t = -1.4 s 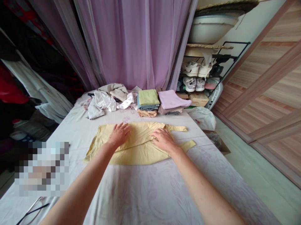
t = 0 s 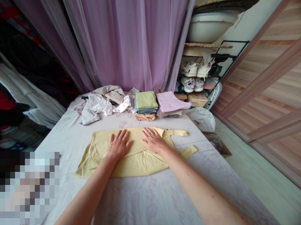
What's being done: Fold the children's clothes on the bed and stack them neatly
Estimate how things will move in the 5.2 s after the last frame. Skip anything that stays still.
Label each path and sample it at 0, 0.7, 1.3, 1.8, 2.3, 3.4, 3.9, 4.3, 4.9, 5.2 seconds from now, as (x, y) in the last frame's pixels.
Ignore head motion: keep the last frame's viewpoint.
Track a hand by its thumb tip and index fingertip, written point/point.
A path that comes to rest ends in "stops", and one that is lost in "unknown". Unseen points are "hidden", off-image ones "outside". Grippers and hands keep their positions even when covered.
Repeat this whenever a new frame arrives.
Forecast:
left hand: (131, 140)/(129, 132) (117, 140)/(113, 132) (116, 140)/(113, 132) (116, 140)/(113, 133) (141, 135)/(146, 132) (149, 137)/(150, 131) (151, 144)/(150, 136) (139, 148)/(138, 138) (103, 164)/(107, 156) (95, 164)/(103, 158)
right hand: (140, 140)/(140, 132) (143, 135)/(144, 127) (151, 138)/(151, 130) (149, 142)/(145, 140) (158, 146)/(151, 142) (157, 142)/(156, 145) (155, 142)/(156, 143) (159, 140)/(156, 142) (162, 145)/(156, 144) (159, 142)/(157, 144)

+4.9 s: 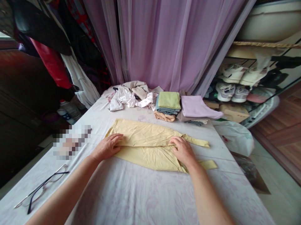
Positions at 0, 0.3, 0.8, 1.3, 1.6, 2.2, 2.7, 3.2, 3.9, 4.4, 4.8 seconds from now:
left hand: (119, 146)/(124, 140) (114, 143)/(120, 141) (118, 147)/(120, 143) (134, 145)/(134, 147) (133, 142)/(133, 145) (131, 145)/(131, 146) (142, 143)/(145, 137) (144, 144)/(141, 132) (139, 144)/(134, 130) (153, 135)/(151, 129) (139, 130)/(138, 123)
right hand: (176, 147)/(169, 144) (173, 144)/(171, 145) (174, 144)/(171, 145) (150, 147)/(148, 148) (152, 143)/(149, 147) (151, 145)/(149, 148) (151, 147)/(149, 149) (144, 133)/(144, 126) (160, 135)/(161, 128) stops

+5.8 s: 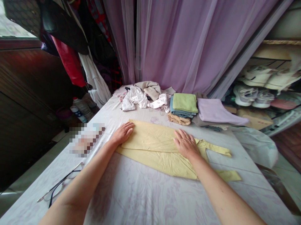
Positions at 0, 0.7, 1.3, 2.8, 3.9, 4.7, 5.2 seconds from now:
left hand: (133, 129)/(135, 125) (156, 139)/(154, 131) (127, 135)/(123, 134) (127, 134)/(124, 135) (143, 110)/(144, 112) (132, 131)/(132, 128) (127, 128)/(124, 130)
right hand: (175, 138)/(175, 131) (175, 138)/(175, 131) (202, 148)/(197, 142) (196, 158)/(191, 153) (177, 151)/(173, 152) (179, 156)/(181, 153) (183, 157)/(183, 154)

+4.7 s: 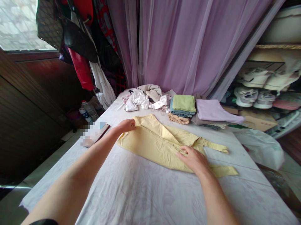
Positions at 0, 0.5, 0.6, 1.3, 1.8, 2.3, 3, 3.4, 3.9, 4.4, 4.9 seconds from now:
yellow child's top with straps: (161, 144) (161, 144) (160, 143) (160, 143) (159, 143) (161, 144) (161, 144) (161, 142) (159, 142) (160, 141) (160, 138)
left hand: (134, 129)/(135, 126) (130, 125)/(127, 127) (129, 126)/(127, 127) (128, 135)/(127, 127) (129, 136)/(125, 129) (127, 135)/(125, 129) (140, 140)/(140, 131) (139, 139)/(138, 130) unknown
right hand: (177, 152)/(180, 150) (181, 153)/(181, 151) (181, 152)/(180, 149) (185, 154)/(188, 161) (186, 158)/(187, 158) (189, 157)/(188, 159) (173, 161)/(172, 150) (160, 155)/(160, 144) (168, 158)/(166, 148) (188, 160)/(184, 161) (187, 149)/(186, 151)

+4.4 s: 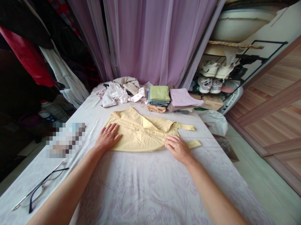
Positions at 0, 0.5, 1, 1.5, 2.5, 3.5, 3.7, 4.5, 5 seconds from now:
left hand: (121, 133)/(118, 125) (120, 133)/(118, 125) (120, 133)/(118, 125) (121, 133)/(118, 125) (120, 133)/(118, 125) (126, 135)/(124, 127) (148, 140)/(147, 132) (115, 137)/(109, 128) (109, 131)/(108, 132)
right hand: (167, 143)/(164, 145) (166, 134)/(165, 136) (174, 145)/(168, 147) (172, 151)/(168, 152) (165, 142)/(161, 141) (157, 149)/(155, 139) (157, 149)/(155, 139) (158, 150)/(156, 140) (166, 142)/(166, 137)

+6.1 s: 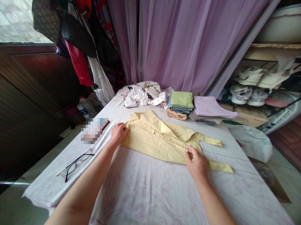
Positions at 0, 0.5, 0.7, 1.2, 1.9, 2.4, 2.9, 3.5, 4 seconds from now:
left hand: (127, 128)/(126, 130) (136, 132)/(137, 126) (143, 138)/(142, 127) (138, 136)/(136, 126) (136, 134)/(134, 126) (137, 134)/(134, 126) (137, 136)/(134, 127) (132, 136)/(130, 126) (132, 136)/(131, 127)
right hand: (186, 150)/(184, 147) (185, 150)/(183, 143) (168, 156)/(165, 144) (171, 162)/(170, 150) (171, 163)/(171, 151) (169, 155)/(168, 146) (167, 153)/(167, 145) (170, 134)/(168, 131) (153, 118)/(153, 119)

